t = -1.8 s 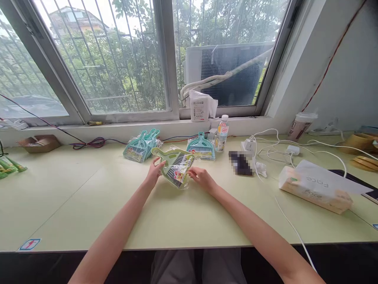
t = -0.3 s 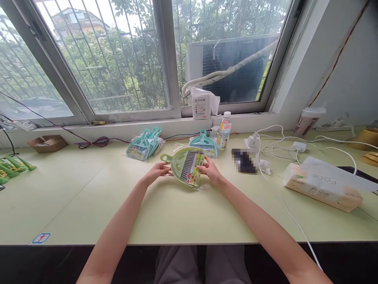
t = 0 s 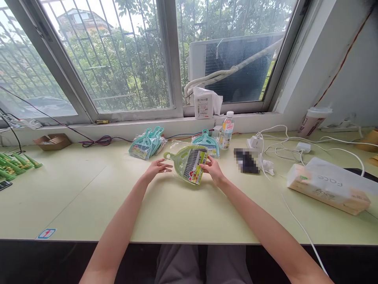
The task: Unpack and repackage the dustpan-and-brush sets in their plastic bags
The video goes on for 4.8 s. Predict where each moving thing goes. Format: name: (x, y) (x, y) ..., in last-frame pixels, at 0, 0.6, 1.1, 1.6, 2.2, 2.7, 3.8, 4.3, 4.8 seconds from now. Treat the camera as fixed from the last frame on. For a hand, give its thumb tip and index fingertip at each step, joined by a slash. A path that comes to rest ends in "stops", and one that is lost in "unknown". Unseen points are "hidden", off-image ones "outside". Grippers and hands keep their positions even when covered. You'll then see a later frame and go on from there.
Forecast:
green dustpan: (189, 163) (194, 158) (184, 163) (187, 167) (194, 178) (181, 174) stops
green hand brush: (190, 163) (194, 158) (182, 165) (187, 169) (197, 178) (215, 181) (216, 183) stops
clear plastic bag: (180, 159) (138, 164) stops
printed label card: (198, 166) (202, 164) (216, 163) (213, 160) (230, 174) stops
left hand: (168, 163)/(168, 159) (159, 155)/(159, 152) (172, 158)/(176, 158) (178, 160)/(181, 158) (189, 167)/(194, 163) (167, 161)/(170, 167) (165, 160)/(167, 161) (167, 161)/(169, 163) (170, 164)/(169, 168)
right hand: (200, 164)/(203, 156) (204, 161)/(206, 156) (216, 161)/(215, 158) (212, 156)/(210, 154) (203, 160)/(205, 172) (213, 160)/(216, 169) (216, 163)/(211, 160) (214, 163)/(210, 161) (208, 172)/(216, 175)

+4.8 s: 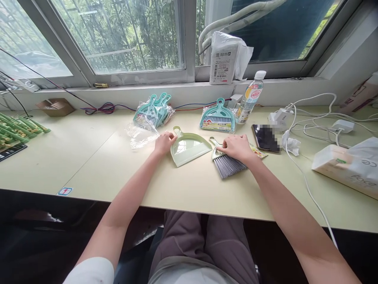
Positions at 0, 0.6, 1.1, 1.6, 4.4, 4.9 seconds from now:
green dustpan: (189, 148) (204, 155) (214, 162) (215, 161) (211, 155) (211, 155)
green hand brush: (224, 160) (219, 156) (215, 163) (216, 162) (212, 154) (212, 154)
printed label card: (259, 153) (259, 153) (259, 153) (259, 153) (252, 149) (247, 150)
left hand: (176, 136)/(175, 140) (194, 146)/(193, 151) (194, 151)/(198, 149) (196, 151)/(198, 151) unknown
right hand: (218, 147)/(226, 150) (214, 142)/(217, 143) (205, 152)/(208, 152) (204, 153)/(207, 154) (238, 147)/(234, 138) (236, 147)/(236, 138)

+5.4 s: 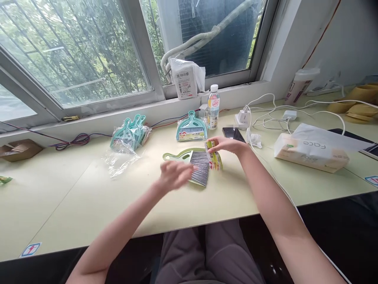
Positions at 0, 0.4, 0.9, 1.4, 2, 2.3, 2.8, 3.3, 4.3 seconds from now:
green dustpan: (192, 165) (192, 165) (189, 163) (184, 158) (192, 156) (188, 145) (185, 141) (182, 146) (177, 142)
green hand brush: (194, 166) (194, 166) (189, 162) (183, 157) (189, 155) (187, 145) (184, 141) (181, 146) (176, 142)
printed label card: (214, 156) (198, 162) (197, 165) (190, 159) (195, 160) (188, 152) (184, 149) (181, 152) (176, 150)
left hand: (187, 168)/(188, 168) (168, 152)/(170, 153) (196, 182)/(198, 174) (185, 170)/(191, 169) (187, 175)/(192, 172) (177, 165)/(188, 158) (172, 150)/(177, 146) (178, 157)/(177, 148) (174, 154)/(169, 144)
right hand: (208, 153)/(206, 149) (195, 155)/(199, 153) (195, 157)/(197, 147) (200, 146)/(200, 146) (203, 154)/(198, 147) (200, 147)/(197, 136) (197, 144)/(197, 132) (193, 146)/(193, 136) (186, 149)/(183, 147)

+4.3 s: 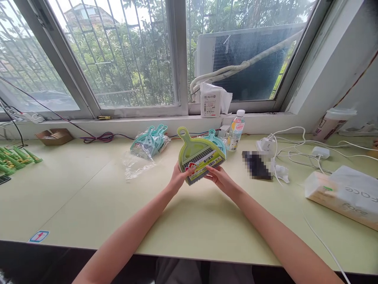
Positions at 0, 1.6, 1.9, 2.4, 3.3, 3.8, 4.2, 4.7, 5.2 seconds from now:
green dustpan: (199, 156) (199, 168) (200, 168) (200, 168) (198, 164) (200, 162) (199, 161) stops
green hand brush: (198, 156) (198, 167) (199, 167) (199, 166) (198, 163) (200, 162) (199, 160) stops
clear plastic bag: (138, 165) (158, 151) (169, 147) (180, 150) (189, 151) (192, 154) (194, 155) (196, 158) (200, 164)
printed label card: (203, 165) (204, 173) (205, 173) (205, 173) (204, 169) stops
left hand: (196, 168)/(192, 157) (167, 164)/(173, 153) (168, 163)/(176, 151) (180, 167)/(190, 159) (174, 155)/(179, 152) (183, 159)/(185, 155) (190, 164)/(190, 156) (198, 172)/(198, 162) (199, 171)/(202, 167)
right hand: (208, 166)/(204, 163) (203, 172)/(202, 170) (204, 172)/(203, 170) (203, 172)/(202, 170) (204, 170)/(203, 167) (205, 169)/(204, 165) stops

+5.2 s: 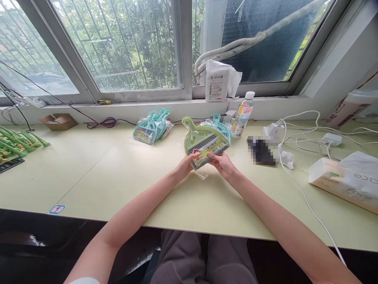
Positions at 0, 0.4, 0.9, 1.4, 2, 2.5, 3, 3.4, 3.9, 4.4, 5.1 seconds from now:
green dustpan: (204, 144) (207, 143) (205, 144) (193, 141) (202, 147) (203, 148) (210, 141) (204, 145) (212, 138) (218, 129) (218, 129)
green hand brush: (204, 144) (207, 142) (205, 143) (192, 140) (201, 146) (203, 148) (210, 141) (204, 145) (212, 138) (218, 130) (218, 130)
clear plastic bag: (203, 148) (205, 147) (205, 148) (196, 144) (204, 150) (204, 151) (212, 144) (205, 147) (212, 140) (219, 130) (219, 130)
printed label card: (209, 151) (210, 150) (209, 151) (198, 147) (207, 154) (205, 156) (213, 148) (203, 153) (209, 146) (220, 135) (220, 135)
teal dustpan: (147, 129) (147, 129) (147, 129) (147, 129) (147, 129) (147, 129) (147, 129) (147, 129) (147, 129) (146, 130) (144, 138)
teal hand brush: (146, 129) (146, 129) (146, 129) (146, 129) (146, 129) (146, 129) (146, 129) (146, 129) (146, 129) (146, 131) (144, 139)
clear plastic bag: (146, 131) (146, 131) (146, 131) (146, 131) (146, 131) (146, 131) (146, 131) (146, 131) (146, 131) (145, 132) (143, 141)
printed label card: (144, 136) (144, 136) (144, 136) (144, 136) (144, 136) (144, 136) (144, 136) (144, 136) (144, 136) (143, 136) (142, 145)
left hand: (201, 155)/(205, 152) (199, 153)/(203, 148) (199, 155)/(198, 148) (185, 150)/(187, 145) (193, 157)/(196, 154) (197, 165)/(200, 155) (198, 160)/(187, 136) (187, 147)/(187, 151) (172, 142)/(174, 145) (164, 143)/(161, 141) (148, 159)/(147, 157)
right hand: (208, 152)/(209, 149) (209, 150)/(211, 148) (211, 150)/(209, 148) (220, 150)/(215, 139) (220, 146)/(216, 147) (216, 150)/(216, 141) (218, 151)/(220, 148) (209, 154)/(212, 148) (216, 149)/(222, 145) (222, 137)/(233, 134) (221, 136)/(230, 129)

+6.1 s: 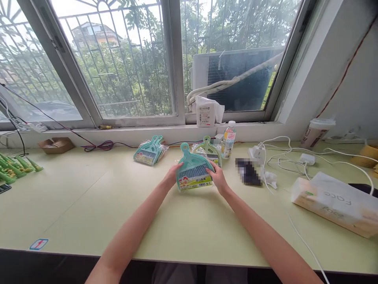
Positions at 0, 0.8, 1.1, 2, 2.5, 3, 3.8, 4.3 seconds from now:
teal dustpan: (193, 170) (190, 164) (192, 171) (197, 170) (187, 171) (193, 188) (188, 184) (182, 186)
teal hand brush: (193, 171) (190, 164) (192, 170) (197, 169) (187, 174) (194, 191) (207, 192) (215, 193)
clear plastic bag: (194, 174) (191, 166) (190, 171) (128, 179) (132, 178) stops
printed label card: (196, 181) (194, 173) (197, 176) (202, 175) (201, 170) hidden hidden hidden
left hand: (183, 165)/(184, 166) (183, 172)/(186, 167) (171, 166)/(175, 166) (150, 172)/(150, 170) (180, 168)/(179, 166) (187, 172)/(190, 175) (184, 171)/(186, 171) (172, 172)/(170, 177)
right hand: (204, 168)/(202, 161) (199, 170)/(202, 169) (201, 171)/(205, 167) (205, 171)/(208, 168) (203, 168)/(203, 170) (203, 170)/(203, 175) unknown

